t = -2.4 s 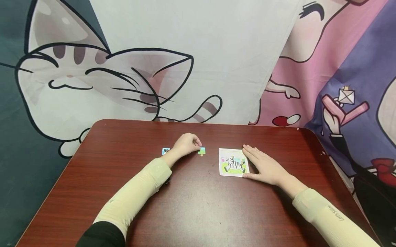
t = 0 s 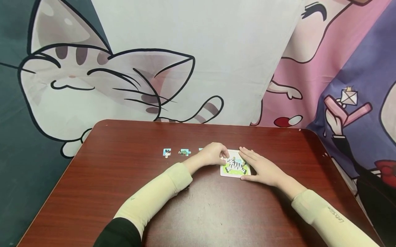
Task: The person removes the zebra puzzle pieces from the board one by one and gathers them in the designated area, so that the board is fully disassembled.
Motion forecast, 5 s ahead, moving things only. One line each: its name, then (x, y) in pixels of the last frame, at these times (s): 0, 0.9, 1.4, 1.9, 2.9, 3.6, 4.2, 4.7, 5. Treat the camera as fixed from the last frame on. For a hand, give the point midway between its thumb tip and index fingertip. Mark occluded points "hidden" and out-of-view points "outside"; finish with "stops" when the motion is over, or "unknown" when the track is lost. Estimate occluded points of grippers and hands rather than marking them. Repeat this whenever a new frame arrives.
pink and white zebra puzzle piece: (228, 162) (227, 162) (226, 162) (226, 161) (226, 161) (226, 161) (228, 160) (221, 161) (212, 163)
left hand: (227, 162) (226, 163) (227, 163) (227, 163) (227, 163) (227, 160) (227, 159) (219, 158) (209, 161)

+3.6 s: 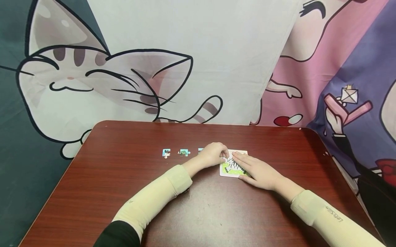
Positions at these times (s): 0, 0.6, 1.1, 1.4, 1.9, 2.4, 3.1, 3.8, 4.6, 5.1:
pink and white zebra puzzle piece: (226, 161) (227, 160) (221, 161) (211, 164) (184, 168) (163, 170) stops
left hand: (226, 159) (226, 159) (218, 158) (208, 161) (181, 166) (159, 168) stops

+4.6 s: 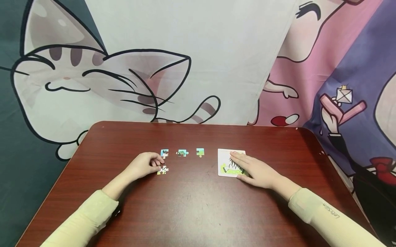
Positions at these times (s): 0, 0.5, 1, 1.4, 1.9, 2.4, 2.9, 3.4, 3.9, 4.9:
left hand: (160, 167) (160, 168) (161, 168) (163, 162) (195, 156) (222, 155) (230, 157) (231, 160) stops

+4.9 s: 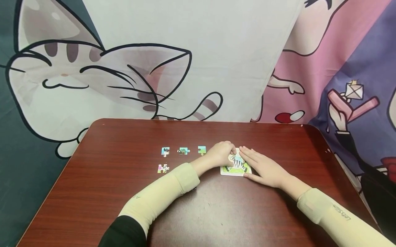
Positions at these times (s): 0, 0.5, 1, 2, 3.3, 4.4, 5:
zebra-striped center puzzle piece: (236, 161) (236, 160) (236, 159) (214, 155) (182, 169) stops
left hand: (234, 161) (235, 158) (236, 155) (214, 149) (181, 162) (179, 162) (190, 159)

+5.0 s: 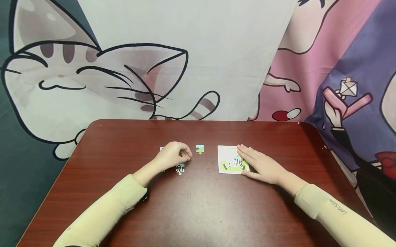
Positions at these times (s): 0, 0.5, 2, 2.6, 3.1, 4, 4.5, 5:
blue and green zebra-tail puzzle piece: (241, 160) (241, 160) (240, 159) (240, 159) (240, 159) (242, 158) (241, 157) (224, 157)
left hand: (188, 158) (211, 157) (237, 160) (237, 161) (237, 161) (241, 157) (238, 154) (221, 154)

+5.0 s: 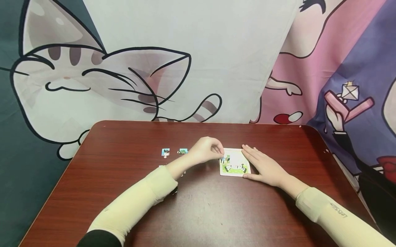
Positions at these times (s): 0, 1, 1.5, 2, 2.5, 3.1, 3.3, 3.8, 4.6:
blue and green zebra-tail puzzle piece: (225, 158) (199, 166) (202, 169) (202, 169) (202, 169) (202, 170) (202, 170) hidden hidden
left hand: (222, 156) (195, 164) (199, 166) (199, 167) (200, 167) (207, 163) (215, 161) (226, 166) (227, 167)

